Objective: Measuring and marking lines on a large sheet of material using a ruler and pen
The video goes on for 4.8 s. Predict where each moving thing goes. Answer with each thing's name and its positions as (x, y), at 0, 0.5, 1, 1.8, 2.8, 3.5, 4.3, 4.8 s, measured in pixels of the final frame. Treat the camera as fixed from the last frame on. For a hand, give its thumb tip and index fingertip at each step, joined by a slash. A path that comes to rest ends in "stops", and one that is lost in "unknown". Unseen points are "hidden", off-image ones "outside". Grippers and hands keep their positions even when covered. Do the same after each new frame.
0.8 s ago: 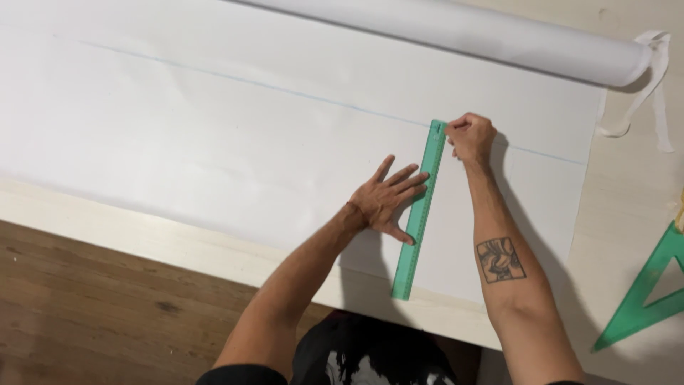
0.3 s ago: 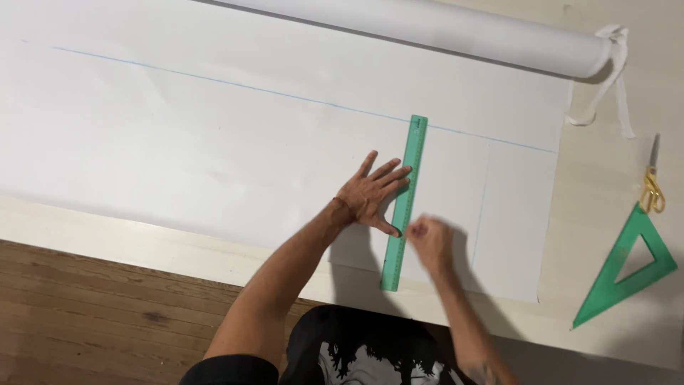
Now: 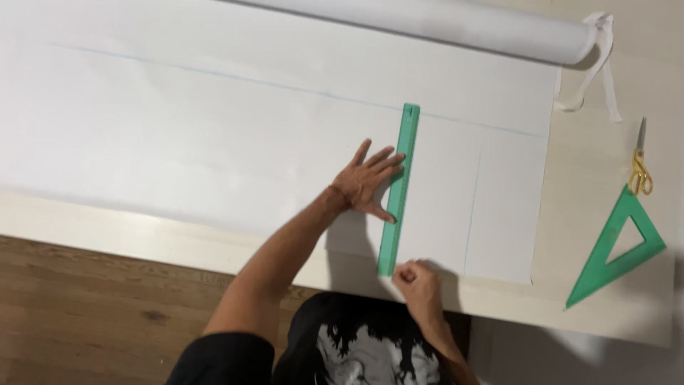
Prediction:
green straight ruler: (399, 189) (375, 187) (375, 187) (375, 187) (375, 187) (382, 189) (380, 173) (379, 174)
small blue marking chalk: hidden (502, 277) (579, 181) (561, 225) (443, 182) (469, 188) (485, 178) (478, 179)
left hand: (391, 226)/(401, 166) (329, 185)/(309, 120) (88, 361)/(100, 281) (472, 339)/(480, 306) (393, 304)/(381, 304) (378, 265)/(356, 251) (364, 241)/(352, 236) (364, 242)/(353, 237)
right hand: (397, 274)/(398, 277) (506, 277)/(496, 277) (576, 184)/(584, 178) (561, 227)/(562, 224) (444, 183)/(444, 179) (469, 187)/(470, 185) (486, 176)/(485, 175) (477, 178)/(478, 176)

